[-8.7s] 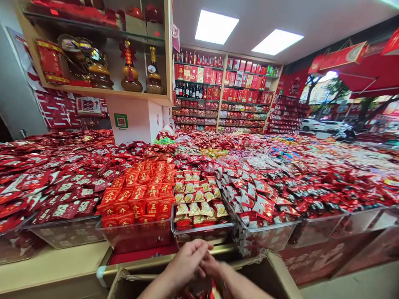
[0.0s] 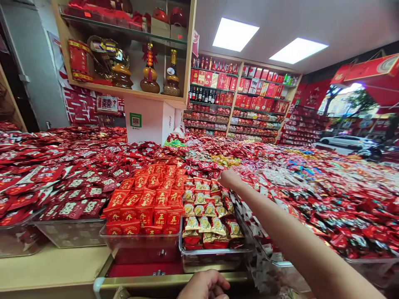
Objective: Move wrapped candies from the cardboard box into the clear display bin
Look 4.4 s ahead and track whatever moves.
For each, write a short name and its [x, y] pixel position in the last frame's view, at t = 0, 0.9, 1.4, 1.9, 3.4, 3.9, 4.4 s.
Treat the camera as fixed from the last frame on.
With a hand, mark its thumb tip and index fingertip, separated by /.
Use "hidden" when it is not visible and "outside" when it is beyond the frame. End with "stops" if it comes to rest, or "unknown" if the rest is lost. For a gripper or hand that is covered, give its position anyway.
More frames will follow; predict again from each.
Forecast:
red and gold wrapped candy: hidden hidden hidden hidden outside [220, 226] [193, 230]
left hand: outside/[230, 293] outside/[228, 293] [225, 293]/[225, 284] outside outside [186, 246]/[196, 240] [186, 245]/[195, 239]
right hand: [218, 182]/[222, 181] [220, 291]/outside unknown

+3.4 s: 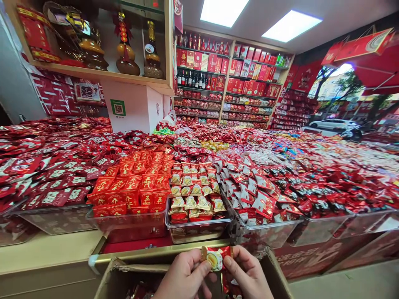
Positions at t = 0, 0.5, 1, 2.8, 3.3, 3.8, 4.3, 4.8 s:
red and gold wrapped candy: [215, 258] [199, 201] [177, 207] [179, 215] stops
red and gold wrapped candy: hidden hidden hidden hidden [197, 288] [203, 255] [208, 265] [196, 204]
left hand: [217, 259]/[218, 267] [170, 222]/[179, 216] [169, 221]/[178, 215] [166, 219]/[180, 213] [186, 232]/[193, 223] [209, 257]/[206, 241] [198, 238]/[209, 250] [169, 218]/[176, 207]
right hand: [225, 258]/[227, 267] [207, 200]/[201, 200] [184, 211]/[179, 213] [194, 292]/[190, 286] [204, 276]/[206, 281] [214, 255]/[211, 253] [215, 258]/[215, 260] [200, 203]/[197, 203]

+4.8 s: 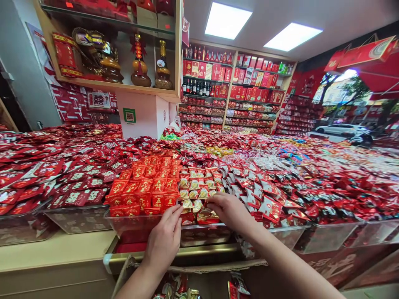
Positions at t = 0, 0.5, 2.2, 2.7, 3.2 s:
red and gold wrapped candy: [206, 206] [197, 210] [204, 217] stops
red and gold wrapped candy: hidden hidden hidden [223, 273] outside
left hand: [180, 219]/[186, 209] [184, 222]/[190, 213] [195, 235]/[202, 230] [215, 267]/[220, 262] [222, 280]/[226, 275]
right hand: [210, 205]/[206, 206] [201, 213]/[199, 213] unknown

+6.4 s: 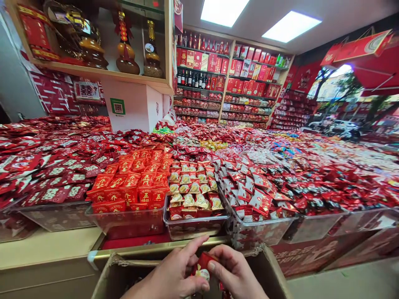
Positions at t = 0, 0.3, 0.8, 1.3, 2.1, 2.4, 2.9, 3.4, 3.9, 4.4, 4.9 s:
red and gold wrapped candy: [203, 269] [237, 205] [212, 199] [211, 201] [214, 201] [215, 202] stops
red and gold wrapped candy: hidden hidden hidden hidden hidden hidden hidden hidden [203, 268] [202, 259] [207, 264]
left hand: [206, 283]/[209, 238] [200, 220]/[207, 216] [204, 209]/[201, 213] [208, 209]/[205, 209] [215, 213]/[210, 214] [211, 210]/[211, 212] unknown
right hand: [209, 263]/[208, 262] [245, 208]/[240, 207] [222, 199]/[219, 199] [219, 202]/[218, 204] [219, 202]/[220, 205] [223, 205]/[223, 208] unknown

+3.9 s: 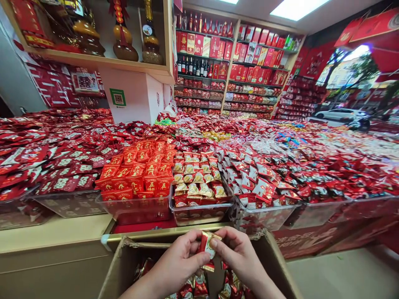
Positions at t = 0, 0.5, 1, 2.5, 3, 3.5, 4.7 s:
red and gold wrapped candy: [208, 249] [207, 241] [212, 246] [198, 235] [205, 198] [212, 180] [215, 178]
left hand: [215, 254]/[214, 234] [201, 228]/[214, 234] [209, 248]/[204, 219] [200, 235]/[201, 217] [203, 195]/[200, 179] [212, 182]/[209, 181] [190, 185]/[194, 185]
right hand: [212, 244]/[213, 246] [212, 239]/[216, 225] [220, 259]/[216, 238] unknown

